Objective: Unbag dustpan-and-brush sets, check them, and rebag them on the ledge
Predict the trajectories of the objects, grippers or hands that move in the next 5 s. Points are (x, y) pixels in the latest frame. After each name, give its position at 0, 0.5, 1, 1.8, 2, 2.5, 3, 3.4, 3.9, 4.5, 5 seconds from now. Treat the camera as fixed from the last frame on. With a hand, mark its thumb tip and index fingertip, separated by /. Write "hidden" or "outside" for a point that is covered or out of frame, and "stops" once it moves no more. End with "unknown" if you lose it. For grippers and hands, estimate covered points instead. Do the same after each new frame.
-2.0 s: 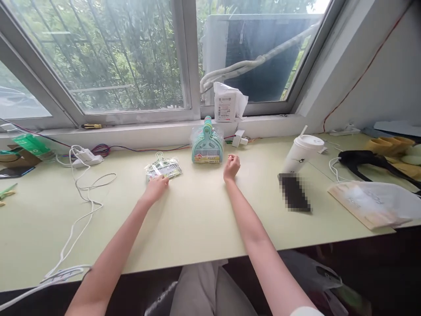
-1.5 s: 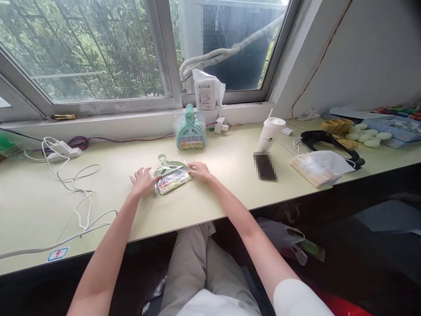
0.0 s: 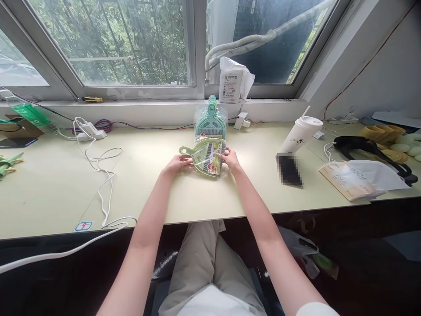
light green dustpan: (206, 156) (220, 148) (207, 152) (213, 158) (208, 162) (189, 162) (203, 165) (223, 168) (217, 170) (218, 166) (207, 153)
small green brush with gray bristles: (206, 156) (220, 148) (206, 152) (207, 167) (209, 163) (232, 164) (240, 169) (221, 171) (218, 173) (219, 170) (208, 156)
clear plastic bag: (199, 155) (150, 142) (155, 151) stops
colorful paper label: (215, 159) (228, 154) (214, 156) (259, 144) stops
left hand: (193, 160)/(195, 156) (156, 157)/(141, 149) (193, 149)/(194, 148) (200, 154)/(201, 150) (204, 152)/(205, 147) (174, 152)/(172, 154) (189, 161)/(188, 168) (204, 165)/(207, 167) (197, 162)/(204, 161) (197, 162)/(204, 161) (203, 158)/(202, 151)
right hand: (215, 154)/(221, 149) (229, 151)/(233, 149) (217, 152)/(221, 149) (204, 154)/(206, 155) (209, 150)/(211, 152) (232, 150)/(231, 155) (235, 161)/(237, 160) (215, 162)/(218, 162) (208, 165)/(210, 165) (210, 165)/(210, 163) (231, 145)/(229, 143)

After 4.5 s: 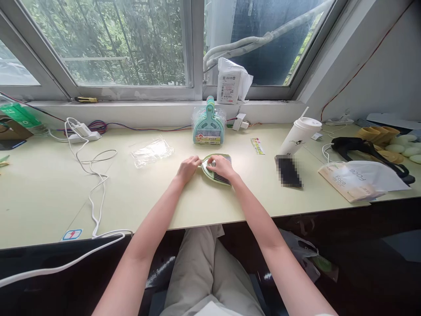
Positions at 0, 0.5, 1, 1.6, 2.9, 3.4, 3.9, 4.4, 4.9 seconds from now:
light green dustpan: (216, 169) (205, 155) (187, 149) (187, 152) (200, 153) (203, 154) (204, 154) (211, 153) (207, 156)
small green brush with gray bristles: (218, 172) (207, 158) (187, 151) (188, 154) (200, 153) (202, 153) (203, 153) (210, 153) (207, 156)
clear plastic bag: (151, 153) (151, 153) (151, 153) (151, 153) (151, 153) (151, 153) (159, 154) (164, 151) (167, 153)
colorful paper label: (257, 146) (257, 146) (257, 144) (222, 164) (206, 162) (208, 159) (209, 159) (217, 157) (213, 159)
left hand: (195, 164)/(202, 163) (202, 159)/(200, 153) (182, 152)/(184, 151) (181, 152)/(183, 152) (200, 162)/(195, 152) (199, 157)/(198, 152) (167, 152)/(167, 157) (169, 160)/(177, 162) (173, 159)/(175, 154)
right hand: (208, 167)/(209, 165) (229, 146)/(228, 144) (242, 151)/(244, 146) (219, 159)/(218, 156) (204, 155)/(206, 145) (210, 157)/(209, 155) (211, 156)/(211, 153) (217, 155)/(218, 152) (215, 157)/(215, 154)

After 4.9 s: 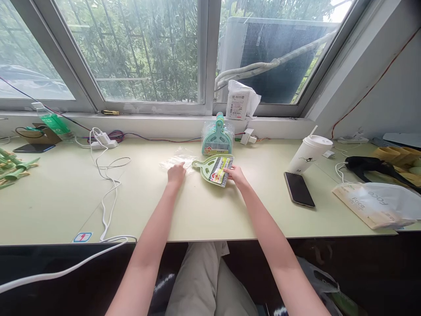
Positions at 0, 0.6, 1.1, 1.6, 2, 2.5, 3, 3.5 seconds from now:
light green dustpan: (216, 169) (207, 171) (213, 162) (209, 158) (210, 156) (211, 155) (217, 151) (211, 154)
small green brush with gray bristles: (215, 169) (206, 170) (213, 162) (209, 158) (210, 157) (211, 155) (217, 152) (211, 154)
clear plastic bag: (178, 163) (183, 159) (190, 149) (196, 149) (200, 149) (209, 149) (217, 149) (211, 154)
colorful paper label: (221, 171) (212, 174) (218, 166) (214, 165) (214, 165) (215, 164) (221, 159) (216, 162)
left hand: (183, 169)/(185, 164) (190, 167)/(194, 163) (181, 155)/(177, 155) (193, 160)/(193, 153) (196, 161)/(197, 155) (206, 165)/(209, 163) (215, 169)/(220, 164) (207, 167)/(206, 161)
right hand: (223, 170)/(224, 167) (214, 171)/(214, 167) (218, 165)/(221, 163) (217, 164)/(219, 162) (215, 163)/(219, 162) (217, 162)/(218, 162) (222, 161)/(224, 161) (223, 159)/(221, 163)

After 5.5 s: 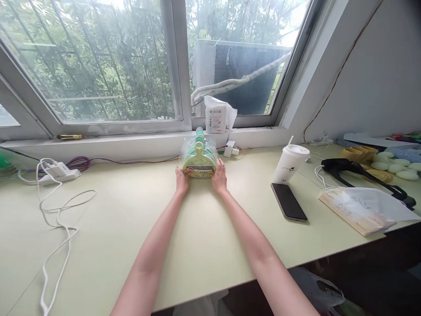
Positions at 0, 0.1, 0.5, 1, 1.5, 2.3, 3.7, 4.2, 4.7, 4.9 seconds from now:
light green dustpan: (199, 162) (200, 164) (199, 160) (201, 170) (206, 192) (201, 179) (198, 158) (196, 160) stops
small green brush with gray bristles: (199, 164) (200, 166) (199, 163) (200, 172) (207, 193) (201, 182) (198, 162) stops
clear plastic bag: (199, 161) (200, 162) (199, 159) (201, 168) (206, 191) (201, 178) (198, 158) stops
colorful paper label: (198, 173) (199, 173) (199, 171) (200, 180) (209, 199) (204, 192) (197, 169) stops
left hand: (189, 172)/(185, 164) (190, 170)/(181, 161) (191, 168)/(180, 162) (183, 183)/(176, 177) (207, 209)/(205, 200) (197, 198)/(200, 202) (186, 163)/(178, 160) (185, 167)/(185, 164) (185, 166)/(181, 161) (183, 169)/(177, 164)
right hand: (214, 172)/(216, 161) (214, 170)/(218, 158) (214, 167)/(223, 157) (251, 198)/(262, 184) (285, 206)/(311, 198) (216, 182)/(217, 173) (210, 161)/(222, 152) (208, 161)/(218, 153) (210, 160)/(221, 152) (214, 164)/(225, 155)

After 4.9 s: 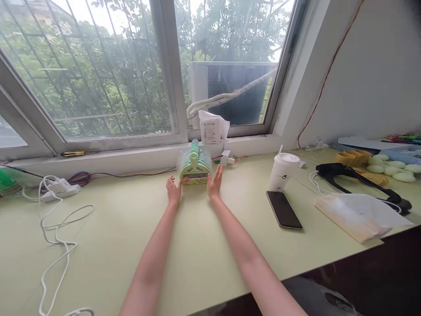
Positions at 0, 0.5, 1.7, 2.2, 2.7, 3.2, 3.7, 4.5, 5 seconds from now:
light green dustpan: (195, 172) (198, 191) (202, 187) (201, 176) (200, 167) (198, 171) stops
clear plastic bag: (195, 170) (199, 193) (203, 190) (201, 176) (200, 166) (198, 170) stops
black smartphone: (284, 210) (285, 206) (287, 242) (288, 243) (289, 245) (289, 243) (249, 269) (249, 272) (272, 253)
left hand: (180, 180)/(174, 175) (184, 194)/(184, 183) (194, 203)/(204, 200) (193, 174)/(193, 171) (195, 171)/(193, 169) (188, 194)/(189, 186) (165, 196)/(160, 187) (168, 198)/(167, 189) (170, 196)/(170, 193)
right hand: (210, 173)/(220, 164) (268, 205)/(286, 194) (284, 270)/(308, 246) (290, 260)/(310, 242) (295, 261)/(316, 246) (287, 266)/(313, 242) (250, 303)/(271, 271) (247, 304)/(264, 272) (268, 275)/(301, 253)

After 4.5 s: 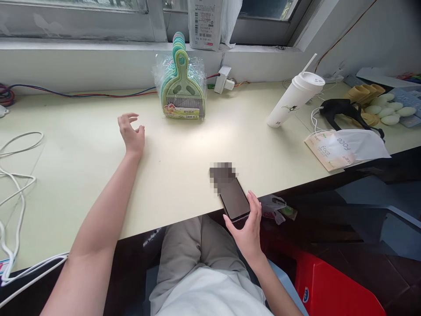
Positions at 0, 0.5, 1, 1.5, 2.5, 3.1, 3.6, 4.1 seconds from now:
light green dustpan: (182, 95) (182, 95) (182, 95) (178, 96) (165, 123) (178, 135) (187, 125) (172, 136)
small green brush with gray bristles: (182, 97) (182, 97) (182, 97) (178, 99) (165, 123) (178, 136) (187, 125) (172, 140)
clear plastic bag: (182, 93) (182, 93) (182, 93) (178, 95) (165, 124) (166, 131) (87, 124) (92, 129)
colorful paper label: (182, 111) (182, 111) (182, 111) (178, 111) (175, 135) (192, 146) (196, 137) (217, 114)
black smartphone: (232, 193) (253, 179) (280, 149) stops
left hand: (143, 129)/(139, 117) (144, 126)/(144, 122) (135, 128)/(125, 120) (129, 132)/(123, 129) (152, 128)/(154, 122) (146, 124)/(151, 129) (133, 121)/(127, 115) (155, 129)/(159, 130)
right hand: (227, 213)/(248, 193) (246, 194)/(281, 179) (251, 139)/(280, 124) (201, 112)/(205, 109) (188, 133)/(191, 141) (193, 137)/(196, 137) (200, 129)/(202, 131) (222, 111)/(225, 113)

